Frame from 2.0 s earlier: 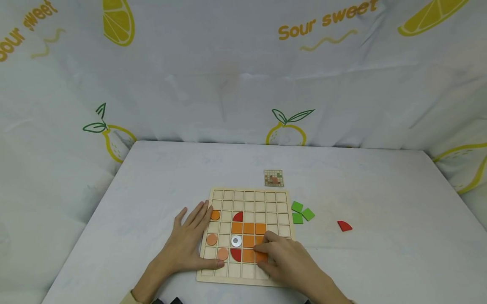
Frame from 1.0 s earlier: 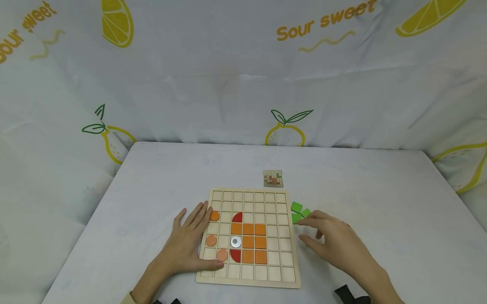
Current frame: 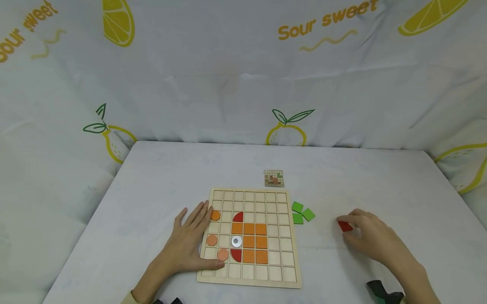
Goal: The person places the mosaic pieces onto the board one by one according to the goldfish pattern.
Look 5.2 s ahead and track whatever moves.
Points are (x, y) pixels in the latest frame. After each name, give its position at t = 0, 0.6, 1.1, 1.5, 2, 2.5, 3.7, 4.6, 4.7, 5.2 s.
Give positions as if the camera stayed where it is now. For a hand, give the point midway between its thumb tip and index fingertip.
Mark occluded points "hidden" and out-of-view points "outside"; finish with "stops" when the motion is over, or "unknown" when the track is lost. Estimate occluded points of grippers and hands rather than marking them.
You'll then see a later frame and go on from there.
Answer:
red quarter-circle mosaic piece: (345, 226) (337, 235) (336, 237) (336, 238) (334, 240) (323, 238) (282, 255) (274, 257) stops
right hand: (348, 232) (341, 239) (339, 244) (337, 246) (333, 247) (320, 246) (281, 264) (275, 265) stops

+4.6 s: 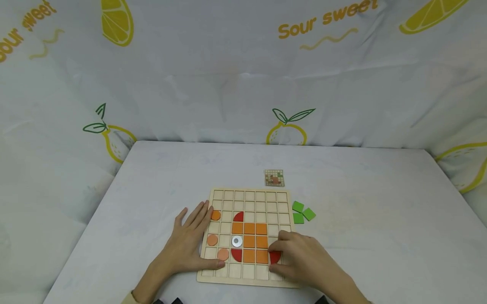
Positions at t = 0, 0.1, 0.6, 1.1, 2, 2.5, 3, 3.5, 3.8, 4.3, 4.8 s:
green square mosaic piece: (298, 218) (298, 218) (298, 218) (298, 218) (299, 221) (301, 223) (300, 221) (289, 218) (280, 218) (274, 219) (273, 219)
right hand: (276, 264) (277, 263) (277, 262) (286, 243) (304, 225) (305, 227) (303, 223) (294, 221) (285, 222) (278, 223) (279, 221)

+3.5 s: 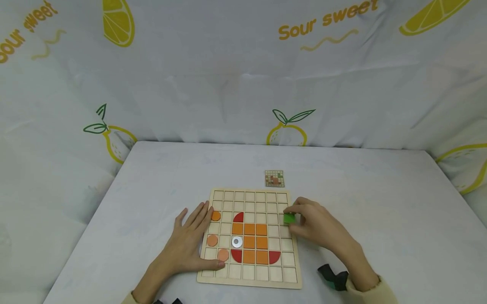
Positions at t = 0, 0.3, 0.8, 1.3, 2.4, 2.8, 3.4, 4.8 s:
green square mosaic piece: (289, 219) (280, 219) (274, 219) stops
right hand: (294, 222) (285, 223) (278, 224) (279, 222) (279, 219) (290, 214) (312, 215) (314, 219)

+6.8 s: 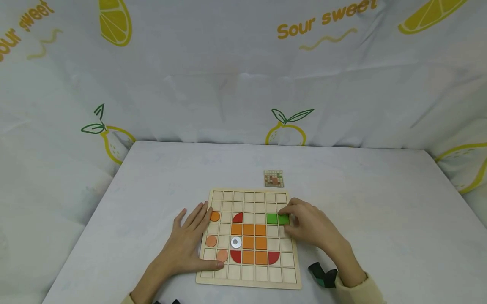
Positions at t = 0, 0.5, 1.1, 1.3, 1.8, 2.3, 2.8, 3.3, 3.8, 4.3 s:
green square mosaic piece: hidden hidden (298, 207) (298, 207) (298, 209) (299, 209) (295, 204) (274, 205) (271, 207) (271, 208)
right hand: (289, 222) (291, 217) (302, 210) (301, 210) (301, 213) (303, 212) (298, 207) (277, 208) stops

